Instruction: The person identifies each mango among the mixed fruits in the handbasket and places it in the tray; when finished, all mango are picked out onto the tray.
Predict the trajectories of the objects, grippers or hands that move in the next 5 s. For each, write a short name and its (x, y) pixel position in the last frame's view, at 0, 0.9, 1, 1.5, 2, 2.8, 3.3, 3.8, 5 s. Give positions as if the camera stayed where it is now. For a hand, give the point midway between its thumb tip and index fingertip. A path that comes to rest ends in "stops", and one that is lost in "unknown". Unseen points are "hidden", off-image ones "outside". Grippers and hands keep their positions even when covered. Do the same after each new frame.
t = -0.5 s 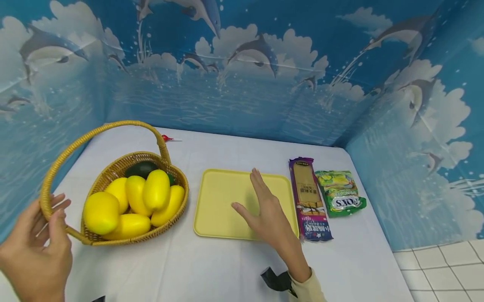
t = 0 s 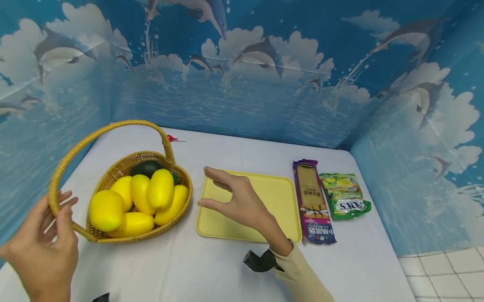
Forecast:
yellow mango: (160, 189) (161, 187) (161, 187) (160, 185) (163, 181) (195, 182) (215, 179) (220, 178) (225, 175)
right hand: (209, 185) (163, 187) (162, 188) (163, 184) (167, 179) (206, 180) (227, 178) (233, 175) (238, 171)

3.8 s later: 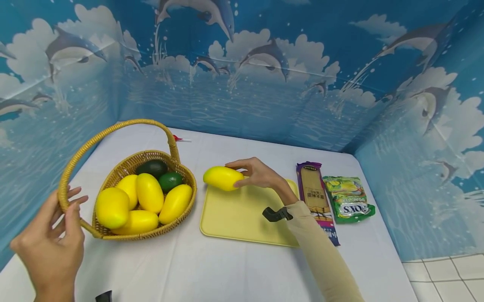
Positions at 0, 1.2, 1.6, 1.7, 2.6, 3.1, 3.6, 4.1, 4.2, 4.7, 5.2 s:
right hand: (237, 176) (242, 171) (242, 172) (243, 172) (234, 162) (194, 178) (158, 187) (144, 187) (142, 188) (132, 198) (126, 203)

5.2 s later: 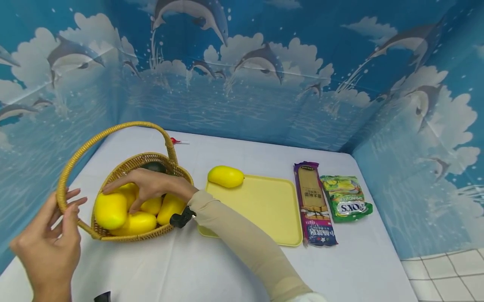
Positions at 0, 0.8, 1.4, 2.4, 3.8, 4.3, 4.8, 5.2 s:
yellow mango: (110, 210) (110, 213) (116, 207) (172, 196) (221, 196) stops
right hand: (124, 204) (119, 208) (129, 201) (184, 195) (230, 197) stops

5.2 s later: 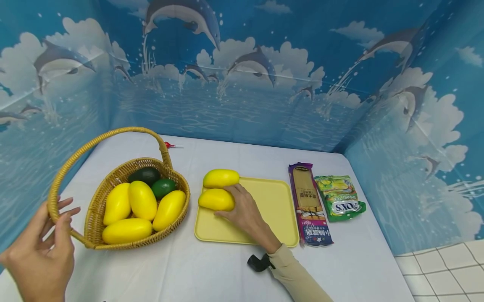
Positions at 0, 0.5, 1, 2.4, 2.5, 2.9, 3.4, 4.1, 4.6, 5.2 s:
right hand: (226, 201) (228, 202) (227, 198) (143, 203) (139, 201) (137, 197) (138, 196) (140, 196) (141, 193) (148, 196)

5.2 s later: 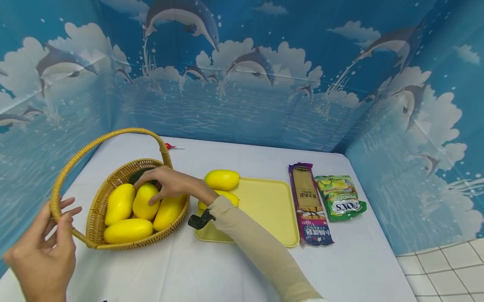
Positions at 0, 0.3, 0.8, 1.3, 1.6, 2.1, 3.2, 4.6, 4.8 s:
yellow mango: (146, 201) (148, 199) (158, 194) (176, 202) (187, 206) (209, 212) (216, 225) stops
right hand: (148, 196) (154, 195) (167, 188) (191, 197) (204, 204) (226, 211) (232, 226) (233, 226) (236, 225)

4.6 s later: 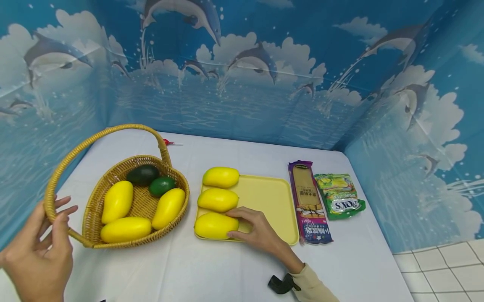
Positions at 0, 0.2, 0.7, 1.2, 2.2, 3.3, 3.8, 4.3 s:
yellow mango: (118, 201) (118, 201) (118, 201) (118, 201) (118, 201) (107, 210) (110, 210) (112, 211)
right hand: (234, 225) (236, 224) (250, 209) (207, 203) (133, 181) (128, 202) stops

